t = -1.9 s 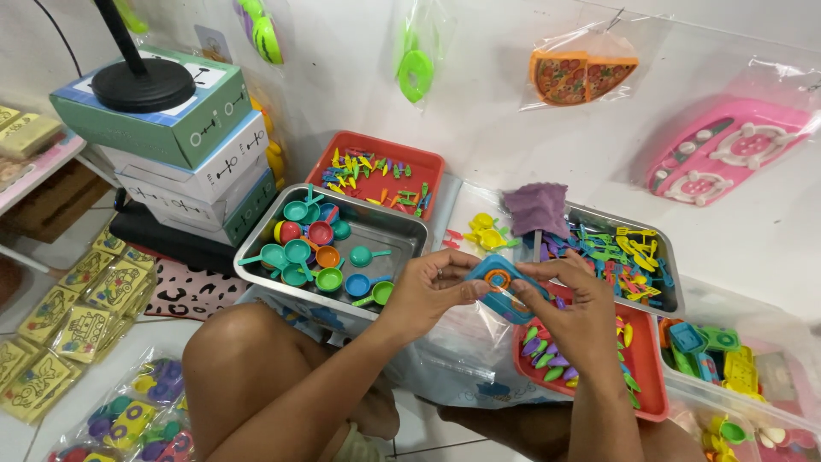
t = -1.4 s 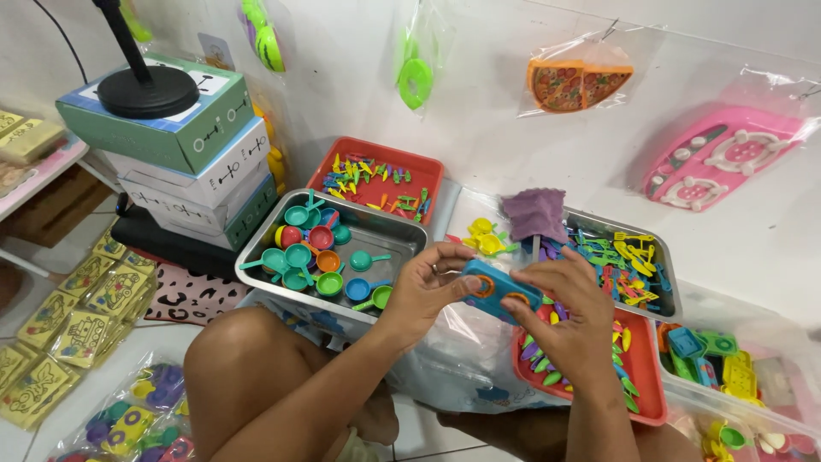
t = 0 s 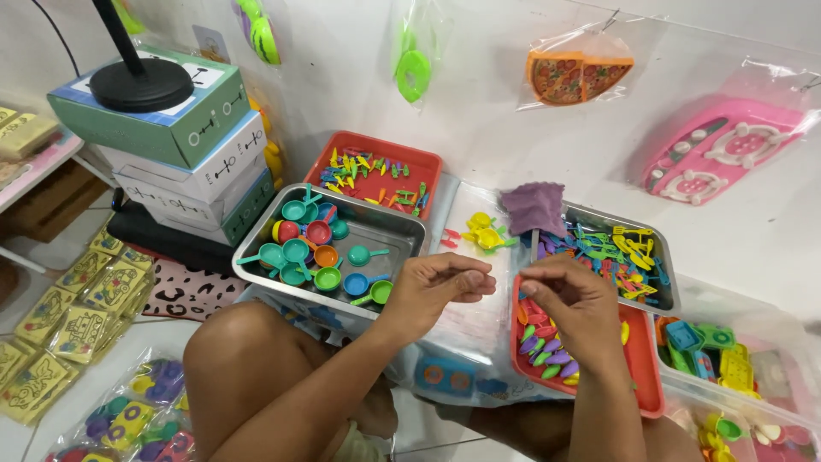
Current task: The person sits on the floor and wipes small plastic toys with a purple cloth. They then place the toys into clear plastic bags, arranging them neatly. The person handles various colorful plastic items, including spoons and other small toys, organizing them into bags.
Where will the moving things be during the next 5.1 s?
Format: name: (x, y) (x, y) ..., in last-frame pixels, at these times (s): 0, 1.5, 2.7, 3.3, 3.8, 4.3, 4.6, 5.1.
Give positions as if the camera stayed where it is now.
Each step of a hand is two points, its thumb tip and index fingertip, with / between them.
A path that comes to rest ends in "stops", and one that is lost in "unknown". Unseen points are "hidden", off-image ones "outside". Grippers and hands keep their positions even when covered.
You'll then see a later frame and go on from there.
blue toy stove with orange burners: (445, 377) hidden (555, 219) (544, 242) (526, 273) (514, 275) (514, 279) (506, 293)
clear plastic bag: (470, 327) hidden (562, 216) (548, 229) (533, 251) (526, 249) (526, 253) (525, 264)
left hand: (480, 272)/(487, 264) (389, 322)/(400, 301) (531, 233)/(535, 213) (521, 226)/(527, 203) (525, 232)/(531, 222) (522, 230)/(528, 225) (523, 236)/(528, 228) (526, 240)/(530, 233)
right hand: (511, 296)/(518, 268) (434, 442)/(423, 448) (618, 232)/(601, 186) (573, 240)/(568, 223) (569, 245)/(565, 237) (533, 270)/(535, 259) (533, 273)/(534, 263) (529, 288)/(530, 283)

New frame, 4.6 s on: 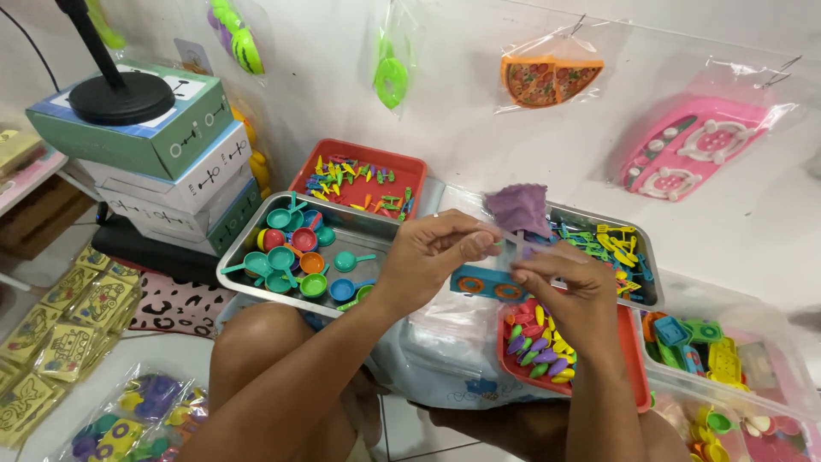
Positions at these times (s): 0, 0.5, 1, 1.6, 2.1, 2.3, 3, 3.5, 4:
blue toy stove with orange burners: (488, 284) (480, 298) (479, 286) (497, 285) (492, 277) (490, 283) (492, 277) (514, 254) (506, 239)
clear plastic bag: (498, 258) (497, 269) (496, 261) (519, 260) (528, 233) (525, 236) (525, 209) (562, 201) (525, 217)
left hand: (493, 241)/(498, 233) (496, 245)/(500, 238) (490, 236)/(494, 230) (505, 279)/(503, 271) (504, 267)/(509, 247) (501, 265)/(508, 250) (499, 297)/(496, 228) (496, 286)/(497, 248) (491, 267)/(486, 234)
right hand: (507, 278)/(507, 268) (503, 292)/(504, 287) (516, 280)/(518, 269) (535, 273)/(535, 288) (527, 266)/(530, 256) (523, 270)/(526, 268) (518, 271)/(522, 253) (536, 271)/(553, 241) (515, 281)/(539, 234)

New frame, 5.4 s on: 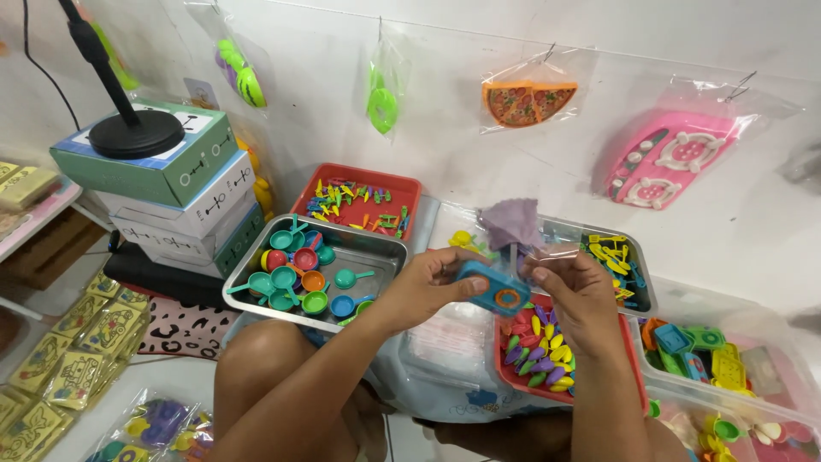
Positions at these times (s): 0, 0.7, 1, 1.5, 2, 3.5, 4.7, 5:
blue toy stove with orange burners: (493, 289) (464, 309) (451, 314) (433, 294) (417, 289) (422, 283) (442, 320) (442, 320)
clear plastic bag: (520, 262) (478, 272) (444, 270) (444, 257) (423, 257) (449, 243) (460, 277) (460, 276)
green toy utensil set: hidden hidden hidden hidden hidden (536, 237) (508, 256) (508, 258)
left hand: (485, 285)/(487, 266) (474, 260)/(478, 230) (454, 244)/(466, 232) (469, 238)/(478, 229) (445, 229)/(454, 218) (451, 222)/(459, 213) (478, 258)/(482, 243) (480, 263)/(487, 247)
right hand: (533, 273)/(538, 261) (468, 312)/(465, 295) (462, 313)/(455, 289) (479, 305)/(473, 274) (478, 256)/(476, 245) (563, 234)/(555, 223) (531, 263)/(540, 238) (524, 261)/(532, 243)

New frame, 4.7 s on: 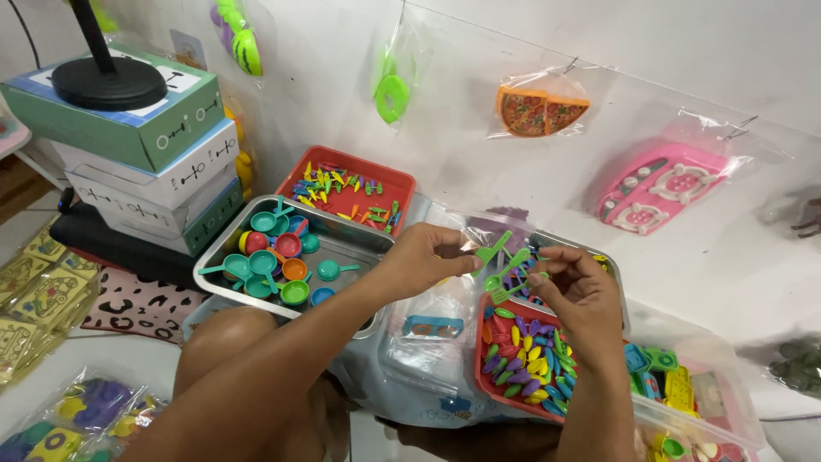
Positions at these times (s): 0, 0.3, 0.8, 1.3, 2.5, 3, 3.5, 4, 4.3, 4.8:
blue toy stove with orange burners: (432, 327) (433, 328) (434, 328) (426, 327) (428, 325) (432, 322) (445, 336) (467, 331) (459, 335) (461, 327)
clear plastic bag: (455, 285) (456, 284) (458, 281) (450, 282) (458, 280) (467, 277) (494, 279) (511, 277) (507, 275) (503, 268)
green toy utensil set: (505, 268) (505, 270) (561, 241) (526, 236) (477, 252) (498, 255) (502, 276) (507, 278) (490, 292) (492, 284)
left hand: (476, 267)/(482, 252) (479, 273)/(487, 257) (487, 274)/(488, 263) (479, 288)/(486, 262) (485, 258)/(489, 245) (483, 274)/(488, 241) (493, 310)/(495, 299) (488, 329)/(493, 318) (490, 330)/(490, 319) (482, 321)/(487, 312)
right hand: (529, 279)/(540, 254) (521, 276)/(531, 258) (582, 250)/(598, 239) (542, 243)/(557, 228) (494, 247)/(493, 232) (506, 266)/(512, 253) (532, 275)/(538, 251) (532, 267)/(537, 255) (516, 276)/(522, 262) (523, 271)/(530, 252)

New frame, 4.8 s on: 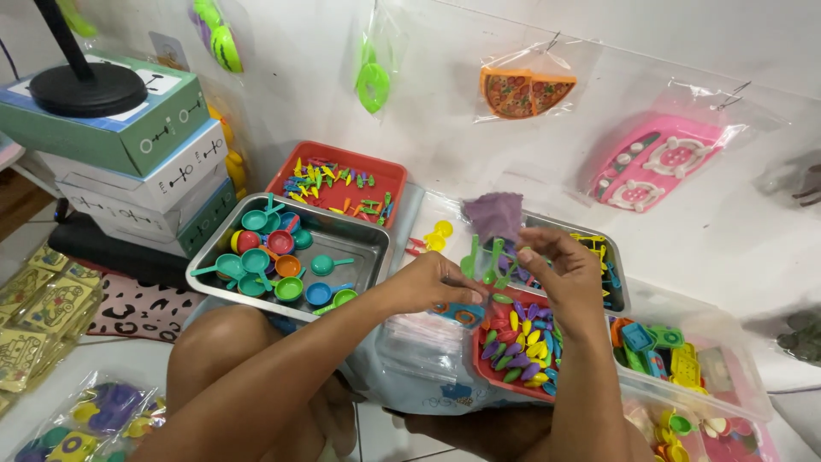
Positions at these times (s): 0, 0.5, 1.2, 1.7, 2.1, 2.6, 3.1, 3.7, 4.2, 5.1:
blue toy stove with orange burners: (457, 312) (448, 316) (443, 316) (441, 311) (439, 307) (444, 313) (445, 310) (446, 317) (444, 313) (466, 297)
clear plastic bag: (496, 250) (497, 246) (497, 247) (499, 242) (502, 240) (513, 244) (519, 242) (515, 247) (513, 243) (508, 217)
left hand: (478, 305)/(483, 295) (479, 304)/(482, 294) (470, 299)/(468, 294) (468, 286)/(468, 276) (465, 282)/(468, 270) (471, 277)/(473, 277) (477, 264)/(481, 266) (478, 271)/(485, 271) (475, 261)/(482, 261) (470, 311)/(471, 288)
right hand: (516, 253)/(523, 233) (528, 247)/(525, 242) (493, 266)/(495, 255) (496, 258)/(500, 247) (502, 262)/(506, 243) (498, 254)/(504, 246) (519, 248)/(519, 233) (489, 260)/(487, 245) (492, 264)/(494, 238) (510, 263)/(515, 248)

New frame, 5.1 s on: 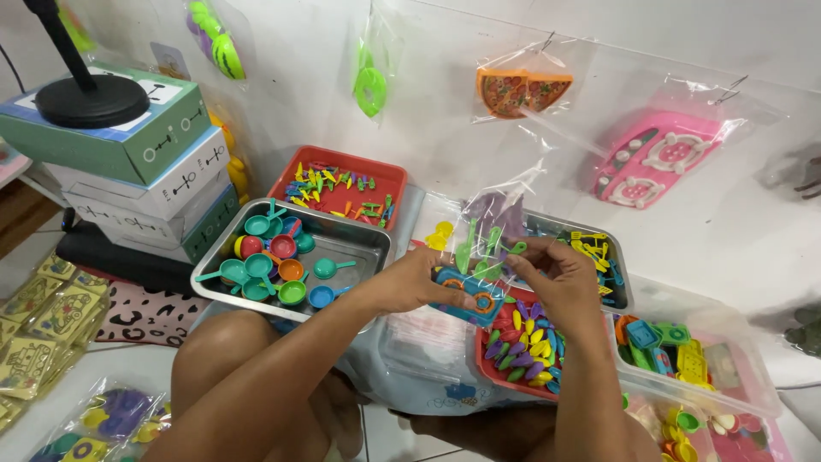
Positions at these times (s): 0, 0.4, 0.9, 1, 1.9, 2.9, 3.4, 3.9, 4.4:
blue toy stove with orange burners: (467, 296) (468, 299) (478, 300) (479, 302) (480, 295) (476, 274) (480, 268) (483, 277) (466, 266)
clear plastic bag: (507, 216) (515, 224) (542, 219) (549, 217) (544, 208) (554, 199) (555, 178) (546, 182) (504, 185)
green toy utensil set: (486, 253) (493, 260) (500, 262) (503, 262) (503, 263) (508, 260) (506, 253) (513, 261) (472, 246)
left hand: (471, 309)/(471, 286) (471, 312)/(474, 279) (472, 323)/(473, 306) (472, 325)/(475, 307) (470, 317)/(481, 290) (474, 296)/(476, 275) (475, 287)/(479, 270) (477, 289)/(488, 264) (463, 256)/(470, 244)
right hand: (509, 261)/(515, 246) (503, 260)/(502, 238) (504, 257)/(512, 250) (507, 255)/(514, 247) (545, 241)/(534, 233) (512, 258)/(508, 258) (528, 245)/(519, 245) (531, 245)/(530, 242) (494, 260)/(497, 253)

